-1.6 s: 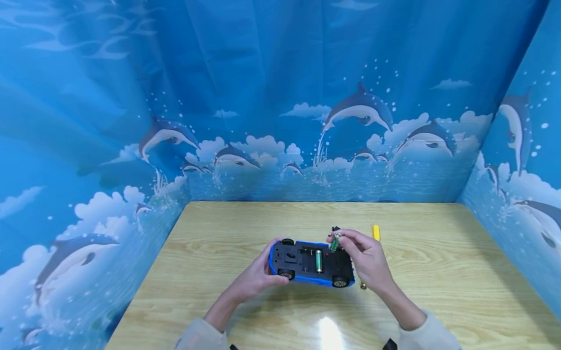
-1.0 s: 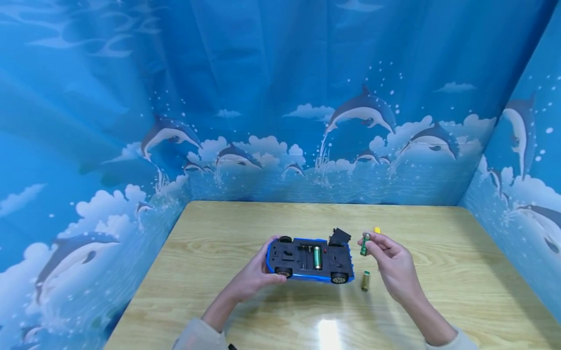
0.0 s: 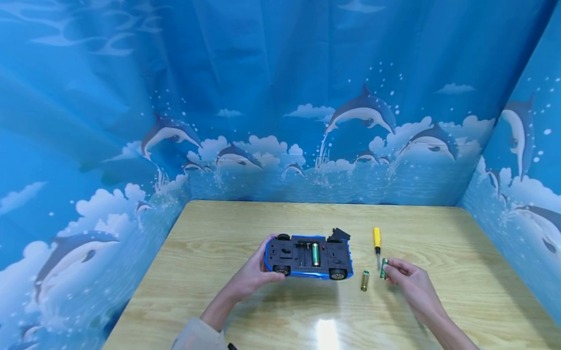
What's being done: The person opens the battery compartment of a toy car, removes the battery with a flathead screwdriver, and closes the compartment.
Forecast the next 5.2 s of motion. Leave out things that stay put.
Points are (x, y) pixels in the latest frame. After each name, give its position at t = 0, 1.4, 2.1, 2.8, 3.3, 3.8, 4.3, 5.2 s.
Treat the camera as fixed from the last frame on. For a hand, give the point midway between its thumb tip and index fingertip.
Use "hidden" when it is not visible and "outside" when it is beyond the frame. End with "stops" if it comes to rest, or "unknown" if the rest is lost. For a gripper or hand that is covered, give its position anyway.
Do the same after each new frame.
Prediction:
green AA battery: (384, 269) (375, 285) stops
right hand: (385, 265) (378, 282) (381, 276) (363, 251) (344, 248) (329, 248) (320, 251) (320, 256)

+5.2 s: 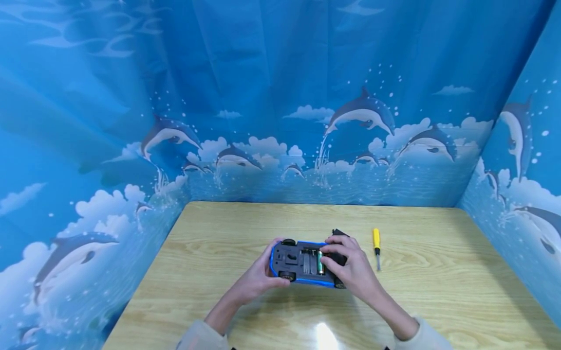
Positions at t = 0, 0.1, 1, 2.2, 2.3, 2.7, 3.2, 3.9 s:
green AA battery: (320, 262) (321, 264) (322, 264) (363, 245) (369, 246) (385, 252) (390, 265) (387, 279)
right hand: (320, 257) (320, 257) (319, 258) (364, 243) (370, 242) (388, 246) (393, 257) (389, 276)

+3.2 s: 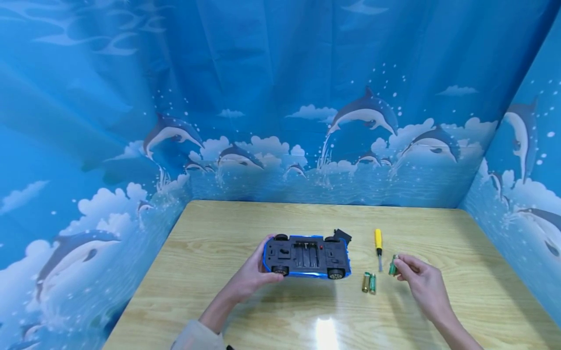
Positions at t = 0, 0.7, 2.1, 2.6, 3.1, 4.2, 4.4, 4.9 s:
green AA battery: (393, 265) (390, 280) (385, 288) stops
right hand: (395, 258) (391, 276) (385, 283) (387, 281) (389, 259) (346, 235) (343, 235) (341, 237)

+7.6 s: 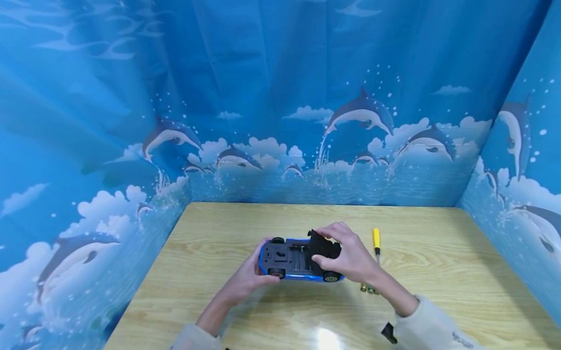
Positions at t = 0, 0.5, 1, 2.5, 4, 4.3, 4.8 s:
black battery compartment cover: (322, 246) (309, 253) (308, 253) (307, 257) (307, 258) (305, 255) (302, 252)
right hand: (312, 244) (301, 252) (300, 253) (300, 256) (303, 258) (307, 255) (337, 247)

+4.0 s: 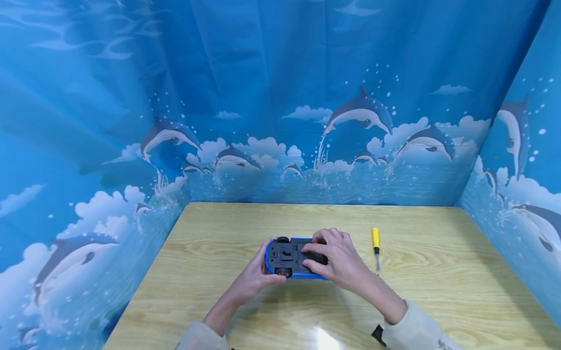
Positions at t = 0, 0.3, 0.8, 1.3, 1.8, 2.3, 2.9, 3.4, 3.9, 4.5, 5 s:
blue toy car: (298, 259) (299, 256) (301, 254) (301, 256) (303, 259) (304, 260) (307, 258) (308, 257) stops
black battery compartment cover: (306, 258) (304, 255) (302, 252) (302, 254) (304, 257) (305, 258) (308, 254) (308, 251) (309, 249) (308, 245) hidden
right hand: (302, 258) (306, 255) (336, 247) (341, 255) (337, 261) (337, 264) (339, 261) (342, 259) (342, 257) (340, 253) (338, 255)

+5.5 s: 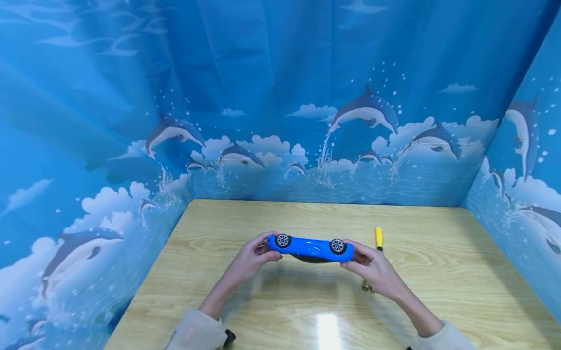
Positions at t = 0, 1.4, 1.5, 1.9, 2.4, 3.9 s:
right hand: (340, 253) (343, 252) (344, 251) (345, 252) (346, 252) (346, 239)

